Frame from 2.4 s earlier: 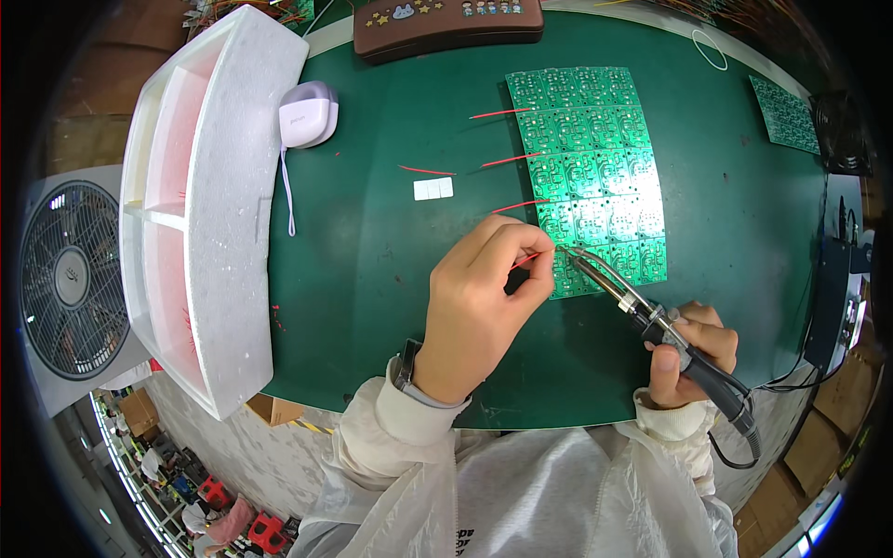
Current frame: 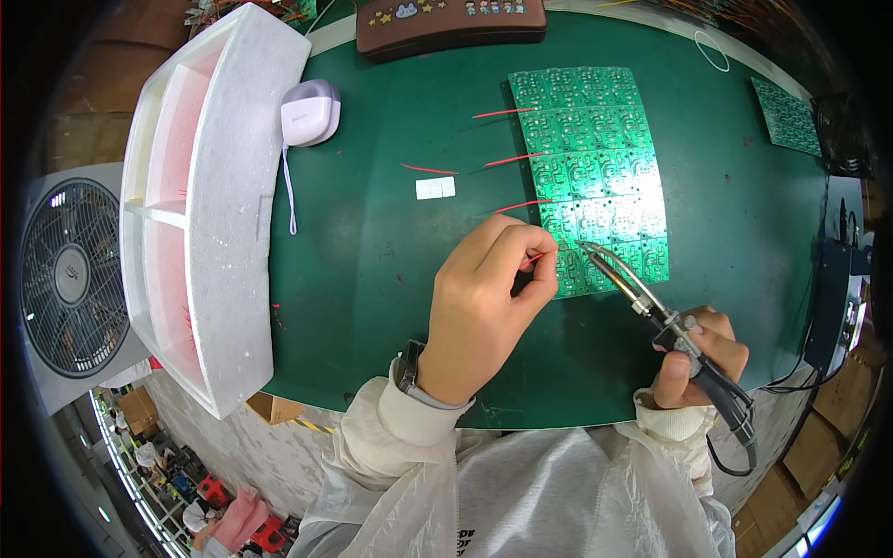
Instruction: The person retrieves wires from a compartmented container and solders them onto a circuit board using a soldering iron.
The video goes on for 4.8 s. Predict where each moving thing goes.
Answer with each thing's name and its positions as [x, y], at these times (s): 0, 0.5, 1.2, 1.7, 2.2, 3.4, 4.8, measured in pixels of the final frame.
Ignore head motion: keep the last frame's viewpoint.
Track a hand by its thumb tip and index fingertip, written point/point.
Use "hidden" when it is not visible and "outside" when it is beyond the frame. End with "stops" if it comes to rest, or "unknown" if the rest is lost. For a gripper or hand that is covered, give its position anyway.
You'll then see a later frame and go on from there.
soldering iron: [673, 332] [714, 307] [723, 291] [712, 284] [708, 282] [696, 318] [677, 338]
red wire: [536, 257] [538, 246] [542, 231] stops
left hand: [542, 255]/[542, 249] [547, 280]/[554, 262] [157, 293]/[149, 265] [205, 269]/[200, 264] [187, 267]/[189, 250] [553, 287]/[558, 282] unknown
right hand: [657, 366]/[695, 332] [712, 333]/[734, 305] [731, 319]/[742, 294] [718, 314]/[732, 289] [713, 311]/[726, 284] [711, 339]/[716, 316] [680, 352]/[696, 337]

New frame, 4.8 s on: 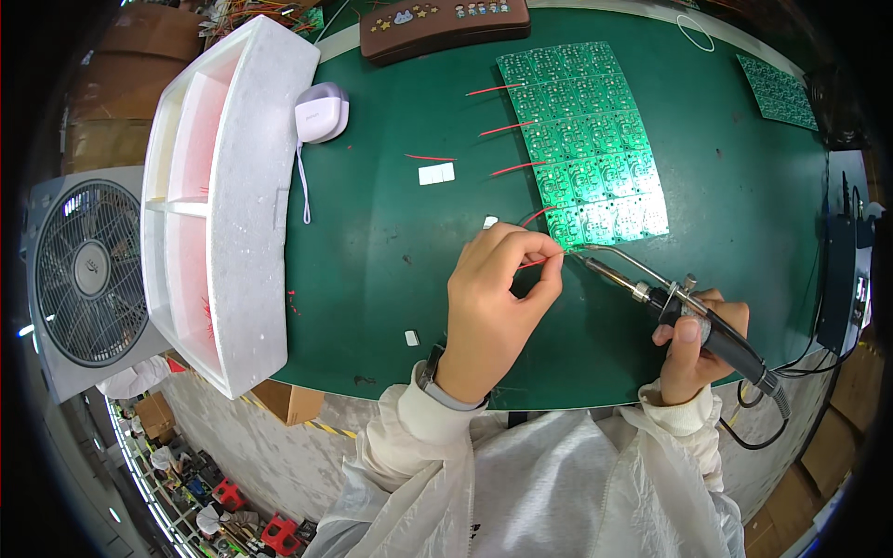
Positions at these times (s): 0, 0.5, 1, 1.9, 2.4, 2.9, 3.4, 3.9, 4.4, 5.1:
soldering iron: [677, 310] [674, 311] [671, 314] [661, 329] [677, 323] [685, 326] [725, 294] [722, 272] [723, 258] [717, 260]
red wire: hidden [534, 262] [533, 263] [531, 261] [536, 261] [541, 260] [526, 291] [508, 328] stops
right hand: [679, 322]/[698, 310] [675, 326]/[696, 310] [669, 331]/[693, 312] [653, 347]/[681, 322] [670, 349]/[698, 322] [681, 347]/[706, 321] [744, 319]/[745, 300] [742, 297]/[736, 282] [737, 279]/[733, 267] [728, 281]/[730, 267]

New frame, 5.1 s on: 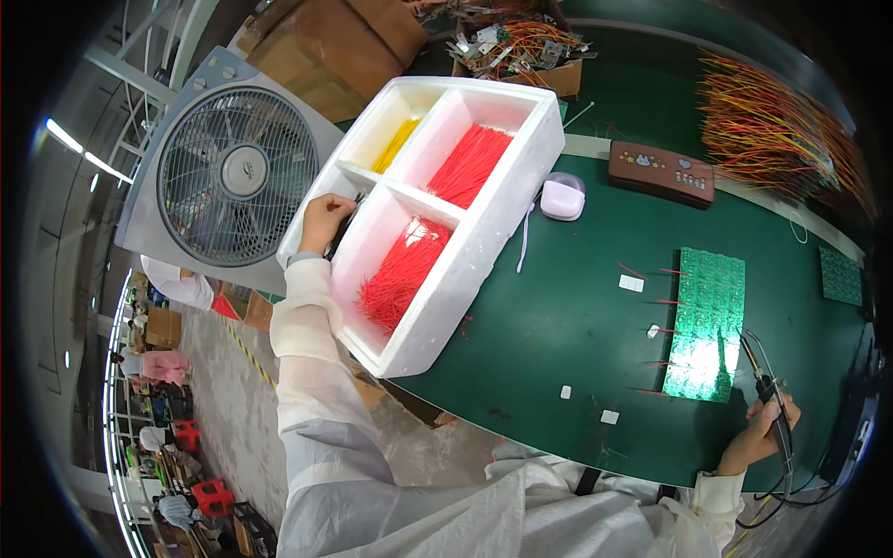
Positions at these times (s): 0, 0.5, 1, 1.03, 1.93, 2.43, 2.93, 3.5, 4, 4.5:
soldering iron: [769, 391] [796, 362] [792, 291] [792, 293] [767, 328] [764, 330] stops
black wire: [354, 202] [336, 194] hidden hidden hidden [696, 290] stops
left hand: [351, 207]/[351, 205] [330, 188]/[331, 188] [668, 237]/[666, 231] [672, 241]/[670, 236] [680, 294]/[684, 287] [678, 293]/[682, 288] stops
right hand: [773, 404]/[776, 397] [794, 378]/[791, 372] [793, 301]/[797, 288] [792, 304]/[797, 291] [770, 338]/[783, 329] [768, 336]/[777, 328] unknown

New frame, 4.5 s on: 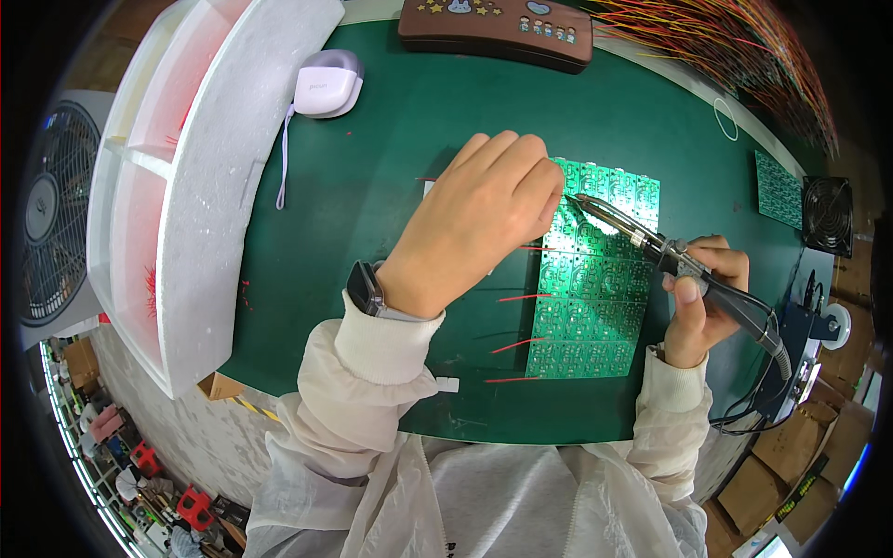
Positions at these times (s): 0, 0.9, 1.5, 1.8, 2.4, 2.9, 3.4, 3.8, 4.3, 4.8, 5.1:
soldering iron: [677, 261] [672, 263] [673, 258] [669, 261] [676, 261] [739, 217] [742, 252] [730, 214] [715, 239] [699, 243] [693, 246]
black wire: [567, 195] [569, 196] [568, 195] [568, 194] [569, 195] [529, 200] [482, 208] stops
black wire: hidden hidden hidden hidden hidden hidden hidden hidden [112, 190] [79, 178] [109, 207]
left hand: [528, 193]/[541, 189] [538, 198]/[546, 194] [539, 199]/[545, 193] [539, 199]/[547, 193] [537, 200]/[545, 194] [538, 197]/[539, 192] [344, 248]/[318, 199] [129, 198]/[130, 181] [112, 192]/[113, 189] [73, 184]/[71, 181] [103, 211]/[102, 210]
right hand: [680, 278]/[694, 253] [671, 279]/[692, 258] [673, 278]/[693, 256] [669, 279]/[691, 258] [682, 280]/[700, 260] [748, 246]/[743, 238] [765, 275]/[747, 247] [742, 226]/[727, 216] [714, 252]/[727, 229] [704, 263]/[718, 238] [697, 263]/[709, 238]

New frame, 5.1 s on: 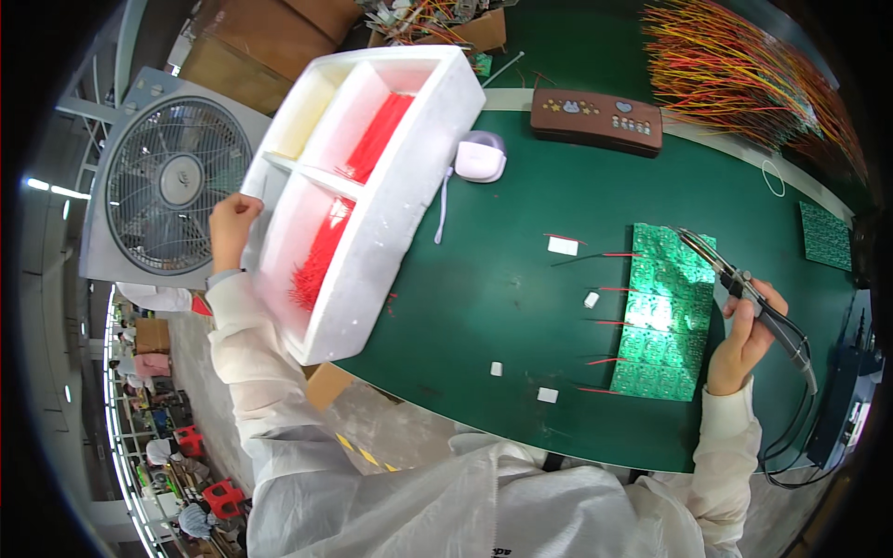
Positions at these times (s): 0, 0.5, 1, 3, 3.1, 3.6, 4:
soldering iron: [741, 287] [735, 289] [742, 296] hidden hidden [725, 334] [724, 335]
black wire: [261, 204] [542, 252] [624, 261] hidden hidden [639, 287] hidden
left hand: [254, 204]/[253, 204] [518, 264]/[528, 226] [617, 259]/[625, 258] unknown

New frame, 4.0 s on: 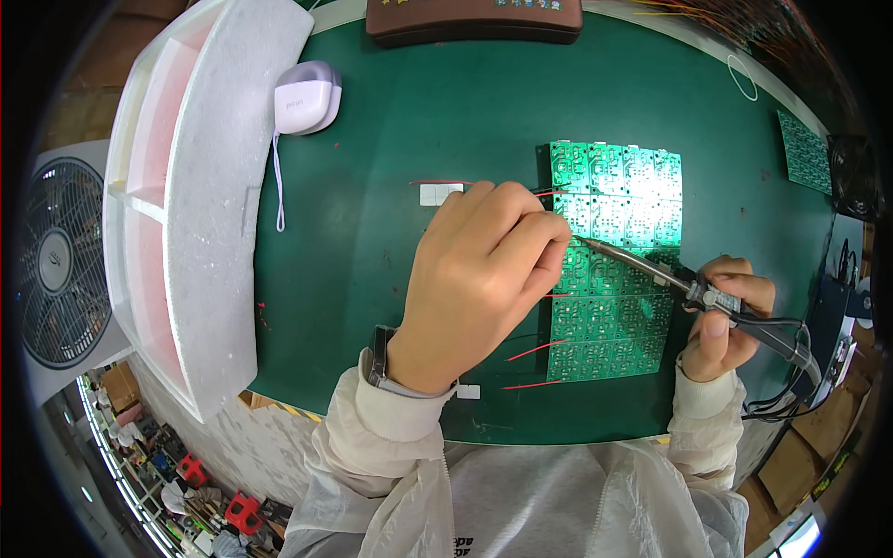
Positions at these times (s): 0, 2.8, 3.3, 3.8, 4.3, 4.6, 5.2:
soldering iron: [705, 296] [699, 293] [742, 273] [728, 271] [722, 263] [713, 245] [699, 245]
black wire: [543, 191] [543, 191] [532, 185] [521, 180] [510, 174] [524, 122] [520, 172]
right hand: [704, 321]/[724, 278] [699, 319]/[728, 281] [763, 308]/[769, 267] [744, 296]/[751, 263] [740, 287]/[747, 255] [732, 265]/[741, 237] [703, 256]/[723, 235]

